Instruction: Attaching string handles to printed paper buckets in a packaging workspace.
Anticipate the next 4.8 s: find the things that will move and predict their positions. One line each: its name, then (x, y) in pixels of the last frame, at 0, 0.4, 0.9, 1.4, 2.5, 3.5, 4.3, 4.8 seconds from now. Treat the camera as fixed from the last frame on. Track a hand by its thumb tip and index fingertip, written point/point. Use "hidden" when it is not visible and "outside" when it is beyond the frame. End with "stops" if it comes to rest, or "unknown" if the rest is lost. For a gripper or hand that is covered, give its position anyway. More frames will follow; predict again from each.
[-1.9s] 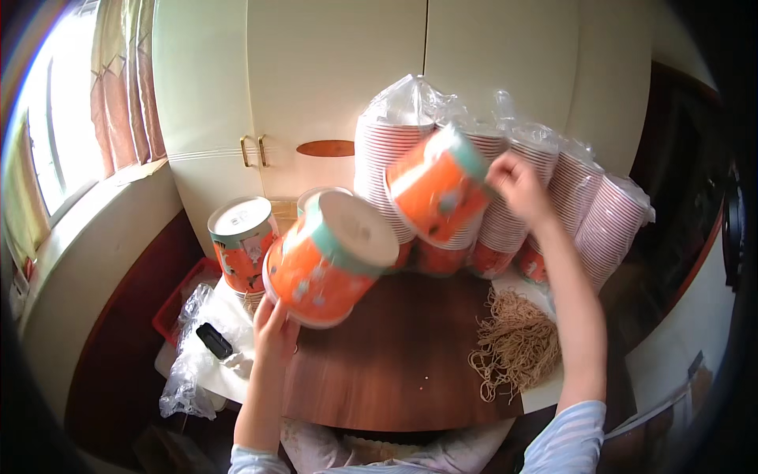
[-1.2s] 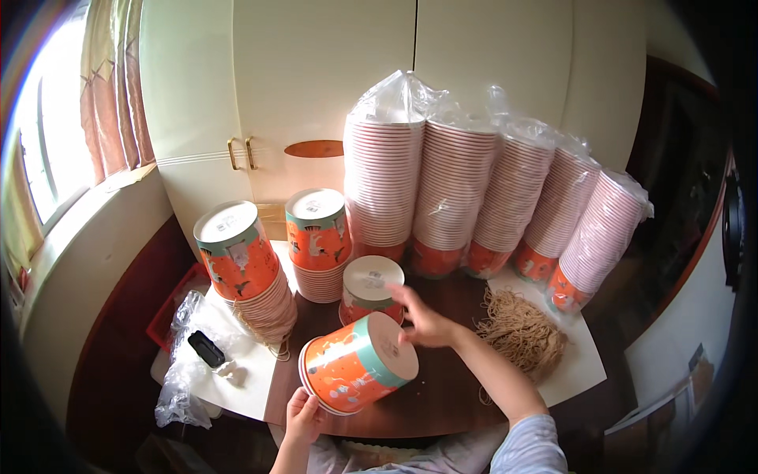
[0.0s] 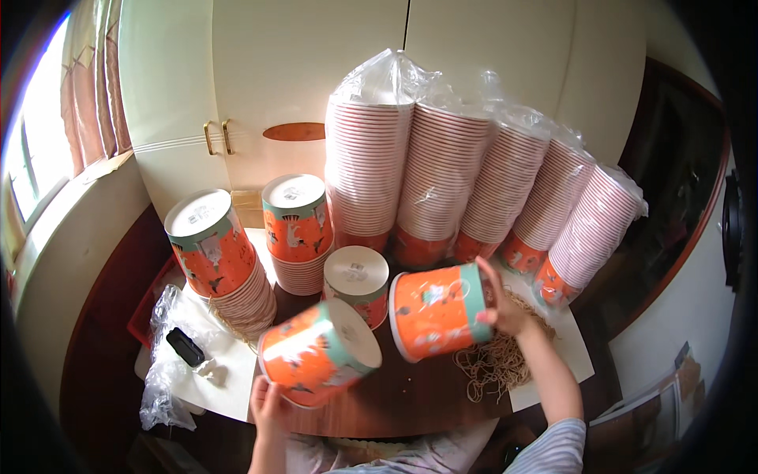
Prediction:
orange printed paper bucket: (441, 312) (431, 290) (441, 280) (446, 287) (456, 286) stops
orange printed paper bucket: (317, 352) (368, 254) (389, 243) (418, 240) (431, 240) stops
orange printed paper bucket: (296, 218) (296, 218) (296, 218) (296, 218) (288, 207) (364, 296) (474, 304) (369, 349)
orange printed paper bucket: hidden hidden hidden hidden hidden (306, 313) (283, 371) (242, 368)
left hand: (276, 382)/(277, 378) (323, 294)/(329, 291) (348, 274)/(352, 273) (387, 282)/(396, 281) (300, 261)/(304, 261) (267, 345)/(280, 346) (238, 380)/(251, 363) (192, 405)/(203, 381)
right hand: (476, 319)/(475, 262) (432, 300)/(434, 252) (440, 302)/(459, 268) (439, 307)/(460, 274) (295, 194)/(297, 185) (417, 308)/(427, 308) (533, 346)/(543, 333) (431, 363)/(420, 357)

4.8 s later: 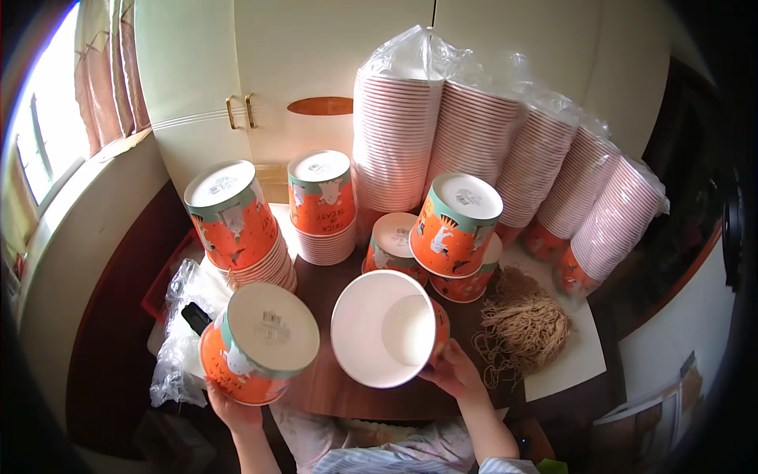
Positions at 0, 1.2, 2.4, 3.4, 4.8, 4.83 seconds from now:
orange printed paper bucket: (388, 328) (408, 373) (410, 427) (420, 415) (421, 374) (421, 372)
orange printed paper bucket: (258, 344) (323, 270) stops
left hand: (204, 382)/(217, 357) (373, 335)/(371, 324) (395, 389)/(395, 385) (404, 368)/(401, 362) (367, 353)/(370, 341) (366, 353)/(369, 340)
right hand: (449, 345)/(438, 339) (463, 387)/(454, 384) (408, 387)/(402, 382) (414, 366)/(405, 362) (459, 340)/(467, 340) (461, 342)/(471, 343)

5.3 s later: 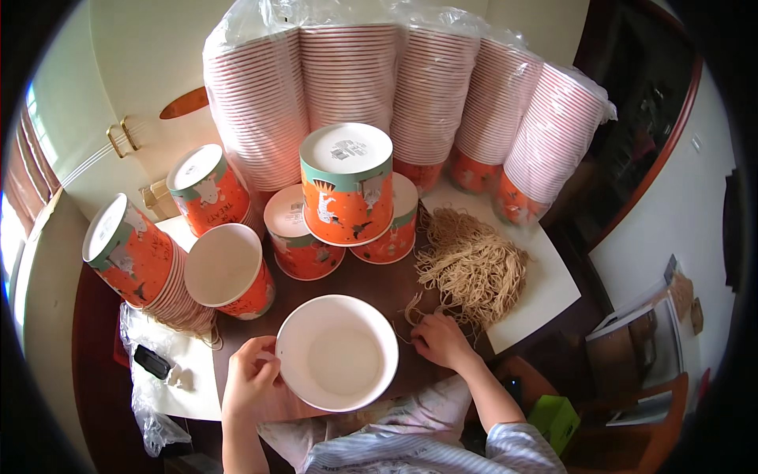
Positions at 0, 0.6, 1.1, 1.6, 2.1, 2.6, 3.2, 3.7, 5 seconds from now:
orange printed paper bucket: (338, 353) (348, 350) (349, 351) (354, 353) (356, 353) (360, 350) (348, 336) stops
piece of tan twine: (413, 313) (450, 273) (379, 316) (309, 351) (313, 347) (306, 356) (315, 362) (320, 346) (312, 351)
left hand: (277, 363)/(280, 346) (303, 366)/(292, 340) (310, 371)/(296, 342) (311, 372)/(300, 346) (313, 374)/(303, 348) (303, 366)/(304, 355) (269, 369)/(271, 377) (318, 355)/(321, 349) (307, 358)/(296, 346)
right hand: (416, 341)/(418, 337) (450, 240)/(451, 245) (410, 160)/(403, 152) (315, 347)/(316, 344) (315, 345)/(316, 341) (312, 350)/(310, 350) (344, 352)/(343, 344) (336, 346)/(328, 344) (320, 356)/(321, 351)

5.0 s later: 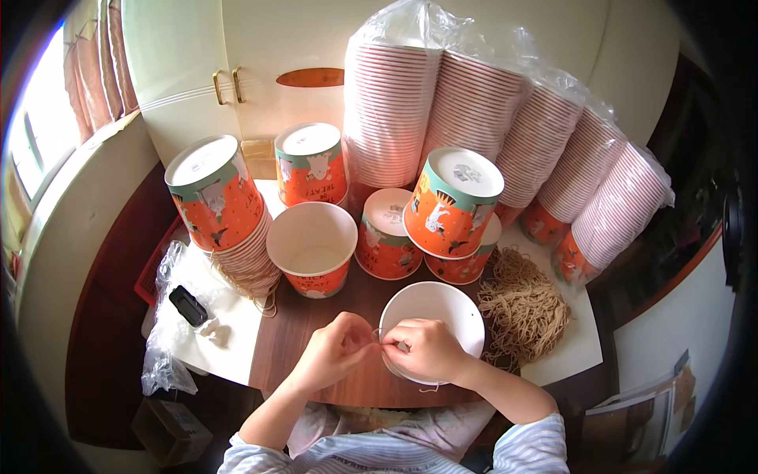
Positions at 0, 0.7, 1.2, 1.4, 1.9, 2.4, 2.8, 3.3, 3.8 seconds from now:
piece of tan twine: (380, 341) (380, 344) (382, 344) (383, 345) (382, 359) (391, 364) (397, 370) (384, 371) (375, 389)
left hand: (374, 346)/(367, 333) (367, 348)/(371, 337) (375, 352)/(380, 345) (375, 350)/(379, 346) (373, 354)/(377, 355) (381, 370)/(389, 360) (388, 370)/(386, 367) (368, 355)/(369, 354) (363, 400)/(366, 395)
right hand: (387, 348)/(388, 343) (390, 352)/(390, 348) (389, 349)/(391, 344) (390, 349)/(390, 344) (389, 371)/(387, 359) (398, 368)/(401, 362) (402, 374)/(404, 369) (403, 389)/(399, 383) (368, 410)/(366, 404)

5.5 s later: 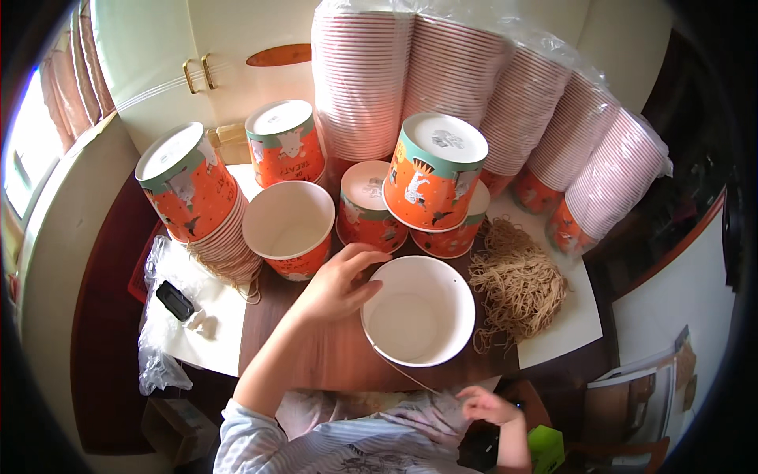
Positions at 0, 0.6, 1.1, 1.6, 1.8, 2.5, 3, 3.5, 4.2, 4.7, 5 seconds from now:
orange printed paper bucket: (417, 310) (392, 330) stops
piece of tan twine: (409, 376) (440, 390) (451, 387) (437, 378) (444, 390) (437, 388) (437, 387) (436, 387) (438, 387) (435, 390) (417, 390)
left hand: (382, 283)/(385, 266) (407, 435)/(404, 394) (438, 425)/(440, 420) (422, 436)/(419, 433) (425, 441)/(422, 438) (431, 437)/(428, 433) (428, 432)/(424, 429) (427, 434)/(422, 431) (425, 436)/(420, 433) (399, 436)/(401, 428) (351, 417)/(351, 408)
right hand: (466, 412)/(457, 397) (481, 396)/(471, 373) (500, 396)/(479, 364) (535, 435)/(544, 430) (524, 466)/(543, 463) outside/(530, 466) outside/(537, 462) outside/(535, 461) outside/(535, 461) (450, 444)/(463, 405) (365, 417)/(361, 399)

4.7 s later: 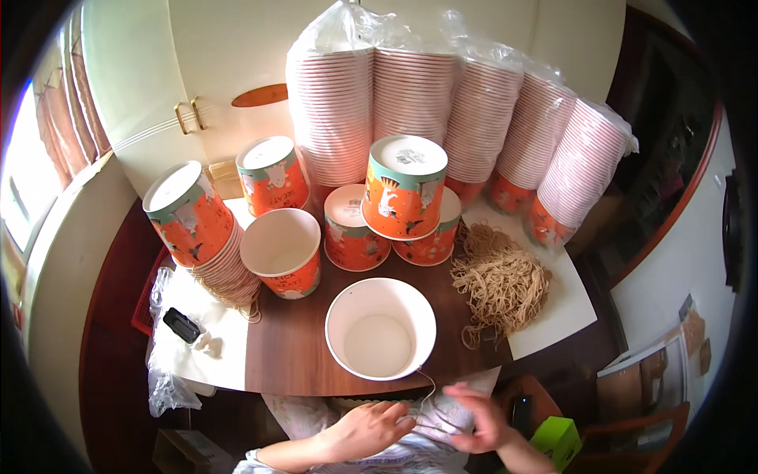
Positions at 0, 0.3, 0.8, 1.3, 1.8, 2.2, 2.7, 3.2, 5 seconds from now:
orange printed paper bucket: (380, 329) (380, 329) (385, 335) (388, 337) (386, 337) (402, 312) (398, 298) stops
piece of tan twine: (430, 384) (408, 380) (417, 350) (423, 354) (424, 353) (363, 319) (354, 326) (384, 317) (386, 335)
left hand: (401, 431)/(401, 423) (349, 410)/(349, 401) (341, 292)/(350, 289) (348, 302)/(356, 298) (350, 307)/(357, 298) (354, 328)/(355, 321) (330, 313)/(334, 321) (383, 320)/(386, 323) (372, 339)/(374, 330)
right hand: (451, 434)/(457, 394) (363, 410)/(359, 395) (364, 295)/(367, 297) (363, 301)/(364, 301) (361, 305)/(362, 304) (370, 325)/(366, 319) (383, 319)/(375, 316) (399, 311)/(390, 309) (389, 338)/(399, 323)

